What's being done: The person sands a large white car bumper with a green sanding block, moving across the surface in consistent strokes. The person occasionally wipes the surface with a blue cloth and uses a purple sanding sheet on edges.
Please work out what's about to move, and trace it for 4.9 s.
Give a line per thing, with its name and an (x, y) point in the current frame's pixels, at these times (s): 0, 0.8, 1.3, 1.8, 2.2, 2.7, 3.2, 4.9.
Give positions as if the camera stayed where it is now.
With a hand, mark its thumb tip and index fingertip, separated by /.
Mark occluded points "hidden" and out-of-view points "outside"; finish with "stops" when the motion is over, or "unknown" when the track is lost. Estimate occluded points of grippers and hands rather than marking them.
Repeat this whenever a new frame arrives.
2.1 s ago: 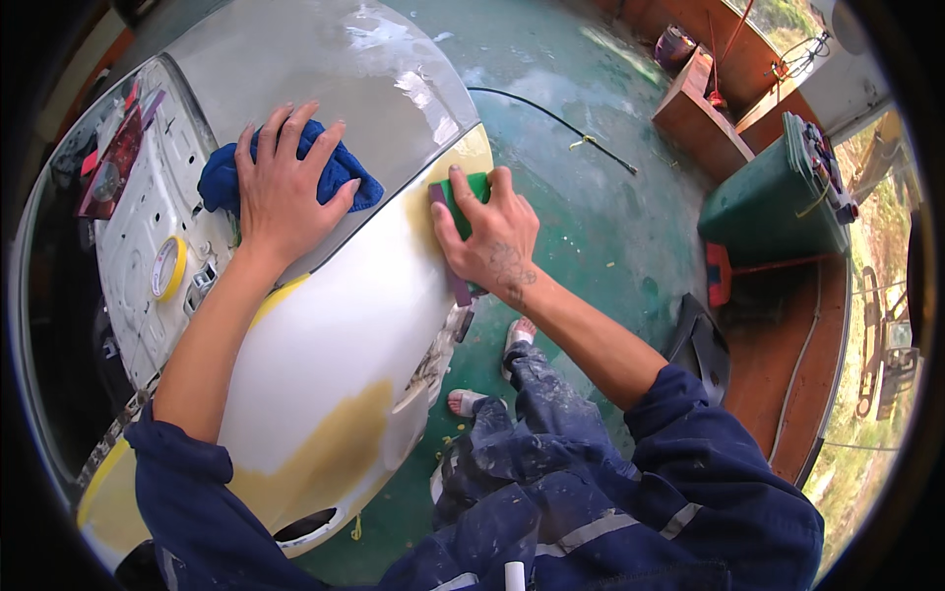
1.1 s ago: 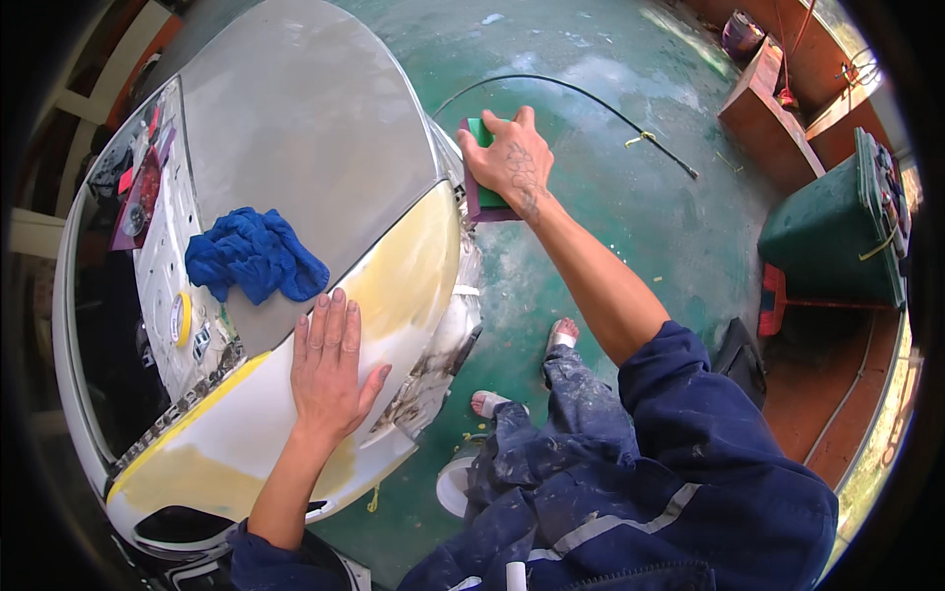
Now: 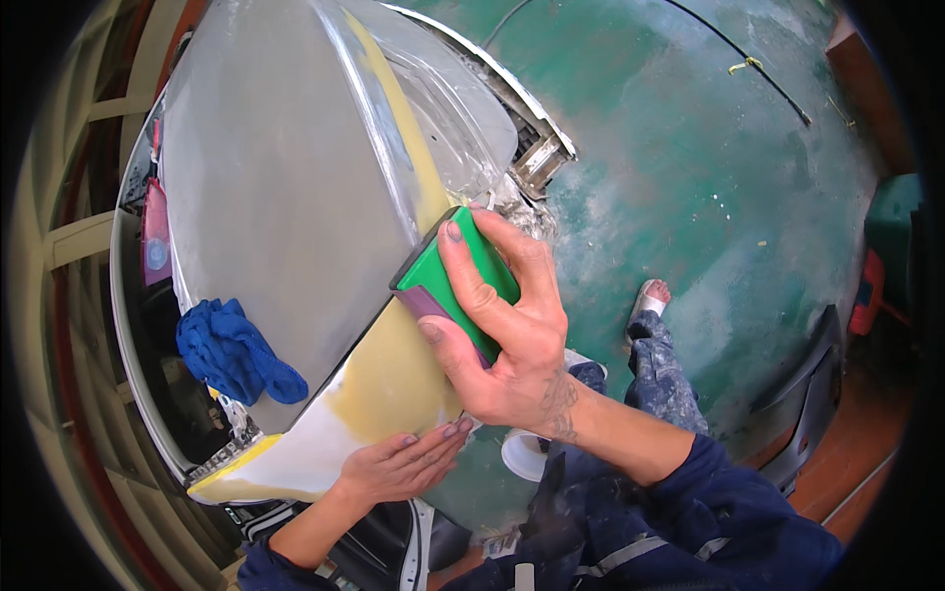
green sanding block: (458, 284) (478, 375) (424, 325) (487, 362) (470, 341) (485, 354) (465, 297) (618, 229)
purple sanding sheet: (425, 306) (423, 351) (423, 384) hidden hidden hidden (452, 320) (651, 298)
left hand: (446, 461)/(458, 430) (441, 481)/(452, 458) (442, 480)/(449, 451) (440, 487)/(446, 461) (429, 500)/(437, 471) (417, 502)/(424, 475) (421, 505)/(426, 472) (447, 166)/(425, 99)
right hand: (438, 348)/(450, 262) (447, 417)/(440, 341) (419, 394)/(385, 303) (475, 409)/(452, 354) (455, 390)/(448, 312) (472, 398)/(472, 321) (464, 358)/(450, 259) (652, 264)/(620, 235)

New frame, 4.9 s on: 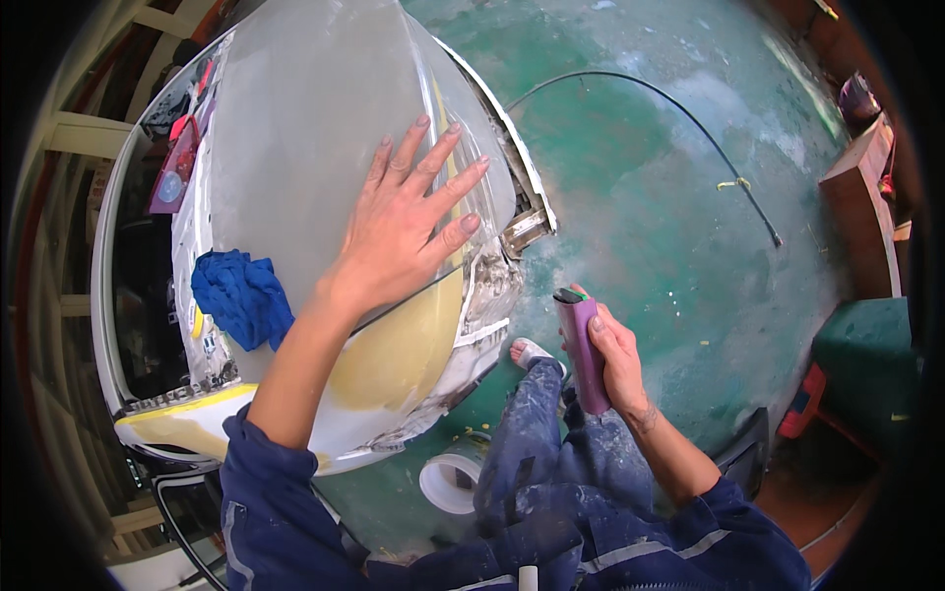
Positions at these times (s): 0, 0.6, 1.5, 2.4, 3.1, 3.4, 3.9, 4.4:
green sanding block: (573, 298) (615, 252) (577, 100) (517, 130) (501, 73) (499, 87) (524, 111) (557, 153)
purple sanding sheet: (585, 355) (633, 313) (638, 113) (572, 103) (537, 43) (534, 54) (534, 131) (564, 172)
left hand: (473, 221)/(472, 168) (435, 243)/(410, 176) (583, 220)/(545, 231) (468, 246)/(451, 323) (409, 304)/(425, 363) (431, 225)/(438, 297) (531, 93)/(482, 176) (567, 168)/(527, 177)
right hand: (591, 328)/(573, 304) (643, 269)/(621, 249) (612, 103)/(600, 119) (550, 116)/(546, 129) (520, 53)/(514, 70) (519, 67)/(515, 86) (529, 93)/(448, 128) (576, 156)/(492, 177)

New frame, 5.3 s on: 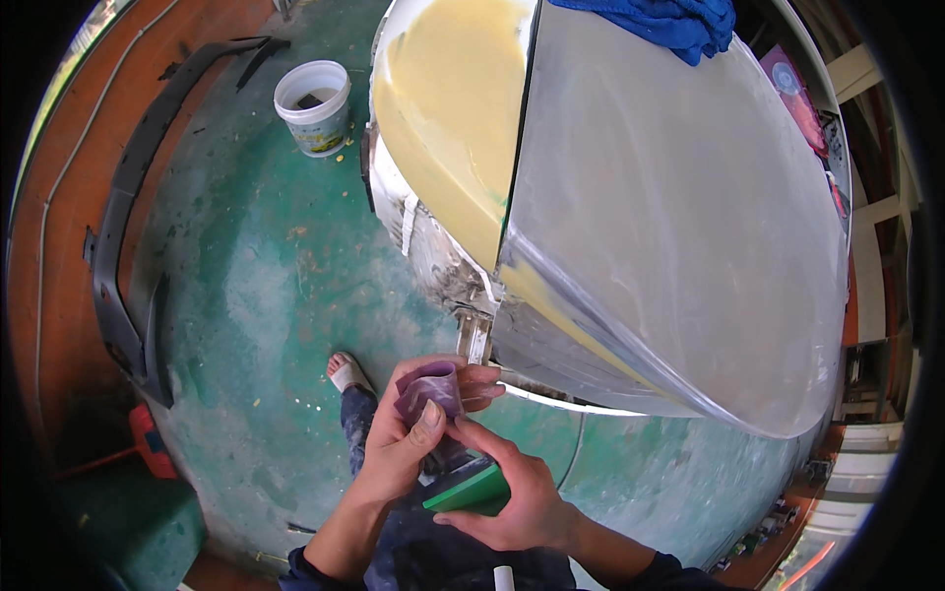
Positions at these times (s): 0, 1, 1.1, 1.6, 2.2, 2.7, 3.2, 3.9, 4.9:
green sanding block: (470, 486) (505, 479) (500, 484) (493, 490) (483, 502) (481, 498) (471, 495) (452, 500) (522, 519)
purple sanding sheet: (430, 392) (460, 318) (456, 318) (467, 297) (451, 282) (471, 279) (463, 297) (445, 231) (442, 155)
left hand: (435, 396)/(456, 361) (491, 280)/(468, 275) (486, 278)/(468, 275) (502, 259)/(478, 253) (502, 265)/(463, 258) (516, 266)/(479, 257) (512, 269)/(481, 261) (476, 224)/(451, 211) (471, 152)/(425, 155)
right hand: (438, 517)/(462, 421) (465, 512)/(508, 427) (462, 516)/(504, 432) (457, 519)/(496, 437) (451, 524)/(485, 447) (445, 524)/(481, 446) (436, 522)/(472, 444) (423, 528)/(460, 439) (480, 547)/(526, 453)

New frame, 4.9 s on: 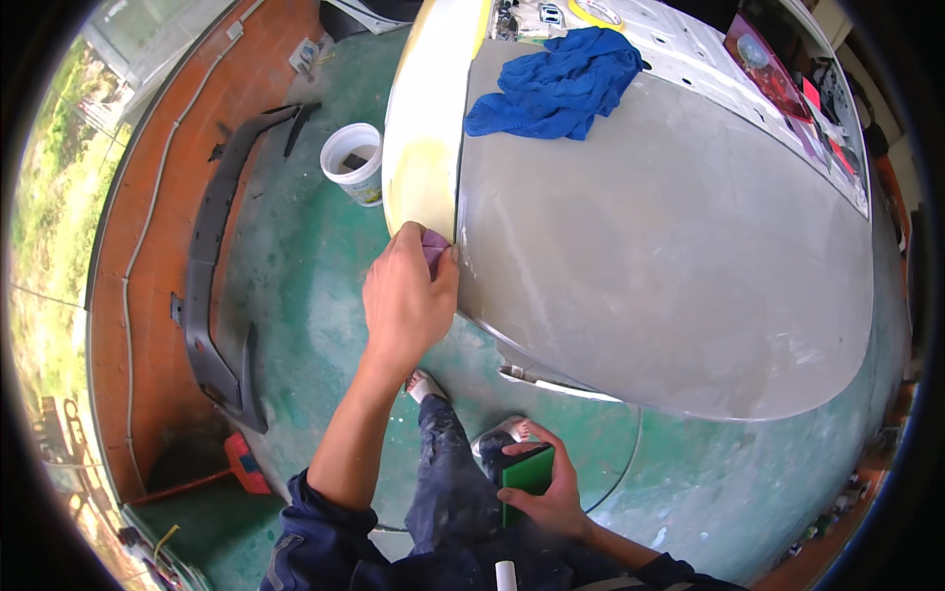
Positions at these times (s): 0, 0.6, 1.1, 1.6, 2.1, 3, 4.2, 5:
green sanding block: (526, 476) (532, 474) (540, 489) (546, 419) (509, 369) (485, 374) (437, 233) (420, 226)
purple sanding sheet: (434, 248) (417, 218) (489, 426) (512, 402) (497, 351) (480, 373) (421, 245) (403, 229)
left hand: (449, 244)/(425, 249) (443, 175)/(417, 178) (430, 350)/(478, 359) (514, 422)/(526, 354) (454, 364)/(509, 332) (471, 374)/(479, 330) (450, 314)/(470, 288) (467, 322)/(464, 277)
right hand: (494, 495)/(530, 427) (500, 494)/(540, 420) (488, 532)/(556, 412) (559, 397)/(574, 321) (488, 372)/(544, 310) (455, 380)/(500, 296) (441, 269)/(420, 230) (422, 235)/(402, 198)

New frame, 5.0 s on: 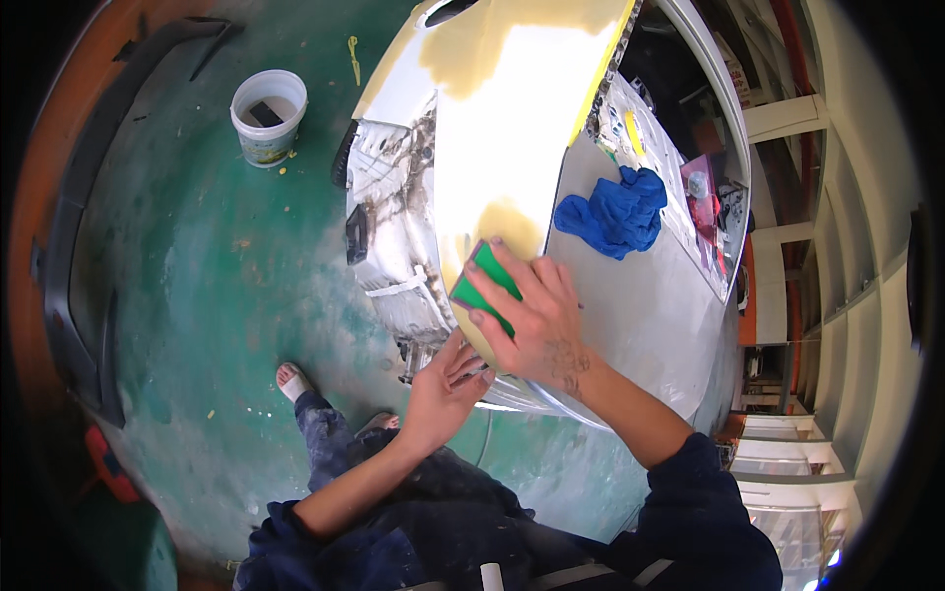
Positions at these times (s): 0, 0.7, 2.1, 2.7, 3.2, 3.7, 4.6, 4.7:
green sanding block: (487, 288) (476, 223) (433, 175) (498, 308) (502, 193) (491, 184) (505, 261) (517, 235)
purple sanding sheet: (462, 284) (447, 235) (524, 176) (470, 311) (471, 198) (459, 188) (474, 268) (482, 238)
left hand: (495, 373)/(471, 322) (511, 366)/(469, 301) (534, 348)/(473, 286) (495, 360)/(459, 294) (503, 360)/(459, 298) (447, 332)/(440, 296) (447, 311)/(435, 264) (449, 305)/(439, 260)
right hand: (482, 295)/(472, 252) (474, 250)/(464, 207) (431, 210)/(429, 184) (485, 313)/(484, 273) (483, 229)/(488, 186) (474, 218)/(483, 181) (494, 265)/(508, 224) (499, 254)/(513, 212)

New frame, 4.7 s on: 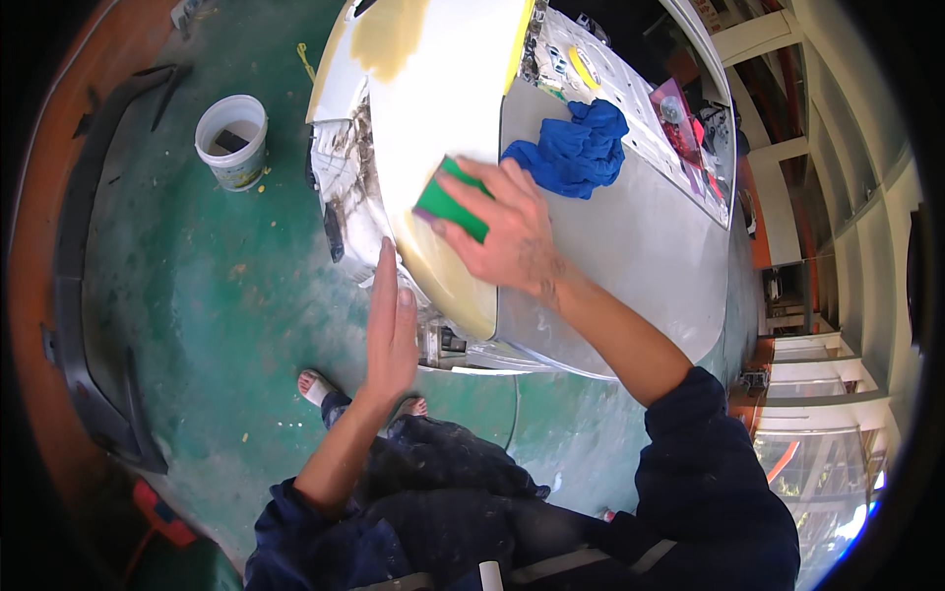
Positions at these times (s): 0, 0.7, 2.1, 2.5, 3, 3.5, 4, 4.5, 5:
green sanding block: (456, 201) (510, 322) (444, 183) (577, 374) (517, 250) (517, 204) (523, 186) (517, 191) (527, 160)
purple sanding sheet: (422, 213) (485, 310) (411, 195) (561, 378) (487, 262) (487, 216) (498, 169) (491, 181) (496, 161)
left hand: (407, 286)/(393, 244) (393, 246)/(398, 225) (386, 233)/(372, 188) (471, 183)/(454, 122) (498, 384)/(501, 327) (501, 382)/(511, 330) (497, 386)/(513, 339) (483, 381)/(505, 340) (488, 377)/(510, 339)
right hand: (444, 224)/(446, 179) (500, 344)/(493, 305) (431, 210)/(433, 166) (554, 396)/(590, 348) (502, 278)/(497, 240) (500, 220)/(496, 185) (503, 188)/(521, 159) (496, 189)/(513, 166) (510, 175)/(516, 138)

